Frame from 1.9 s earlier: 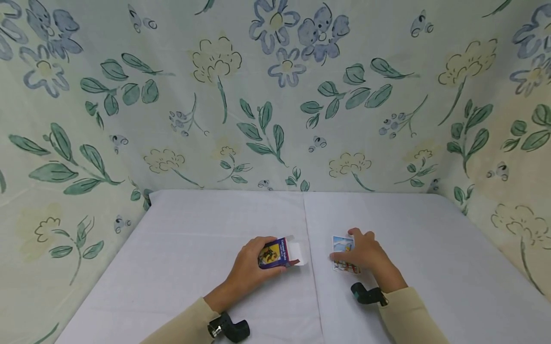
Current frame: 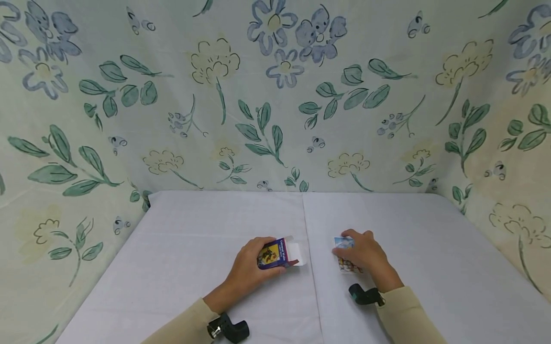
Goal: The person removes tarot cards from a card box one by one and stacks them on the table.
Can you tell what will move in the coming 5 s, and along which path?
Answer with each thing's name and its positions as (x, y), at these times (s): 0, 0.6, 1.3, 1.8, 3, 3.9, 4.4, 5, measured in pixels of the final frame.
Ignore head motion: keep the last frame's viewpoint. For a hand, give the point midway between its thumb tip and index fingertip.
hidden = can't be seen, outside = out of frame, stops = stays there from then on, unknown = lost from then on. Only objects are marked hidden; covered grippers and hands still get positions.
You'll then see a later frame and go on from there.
white text card with yellow band: hidden hidden hidden hidden (292, 253) (296, 251) (298, 250) (305, 245)
right hand: (344, 245) (345, 242) (302, 249) (294, 255) (301, 253) (309, 252) (315, 249) (326, 245)

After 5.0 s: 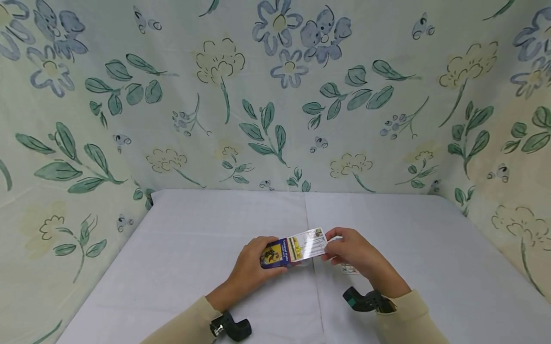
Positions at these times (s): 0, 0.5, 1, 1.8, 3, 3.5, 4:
white text card with yellow band: (307, 245) (315, 235) (328, 230) (345, 235) (352, 251) stops
right hand: (329, 245) (339, 235) (351, 228) (366, 226) (368, 243) stops

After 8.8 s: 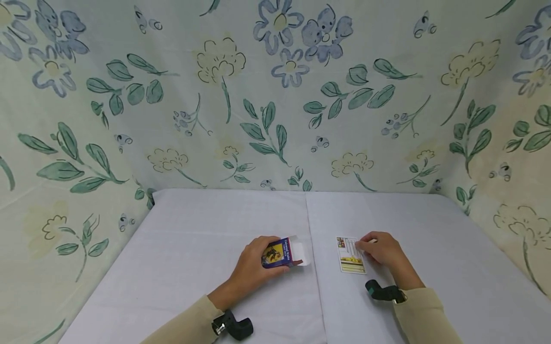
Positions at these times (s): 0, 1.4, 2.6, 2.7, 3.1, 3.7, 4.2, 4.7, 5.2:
tarot card with gray arch and orange figure: hidden hidden hidden hidden (298, 255) (299, 255) (302, 251) (305, 250) (309, 245)
right hand: (366, 247) (306, 251) (300, 257) (300, 257) (302, 258) (310, 254) (319, 253) (325, 248) (333, 243)

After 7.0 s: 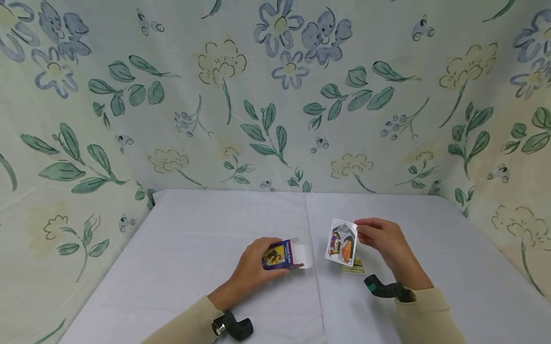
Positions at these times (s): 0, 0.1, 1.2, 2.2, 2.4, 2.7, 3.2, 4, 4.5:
tarot card with gray arch and orange figure: (342, 242) (345, 243) (352, 253) (352, 255) stops
right hand: (363, 224) (364, 223) (367, 235) (365, 238) (365, 238) (365, 238) (366, 239) stops

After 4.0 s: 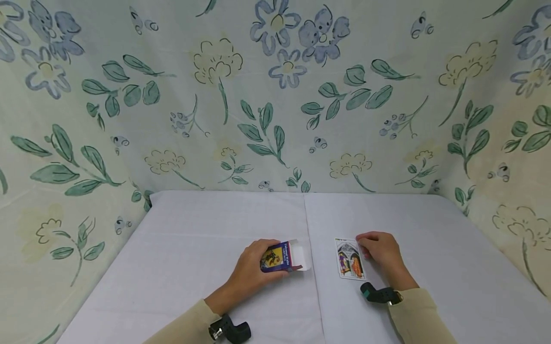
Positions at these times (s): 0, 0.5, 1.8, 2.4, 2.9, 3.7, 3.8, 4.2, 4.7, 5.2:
right hand: (364, 240) (362, 242) (347, 236) (308, 250) (298, 259) (298, 260) (298, 261) (298, 261) (299, 262) (309, 256)

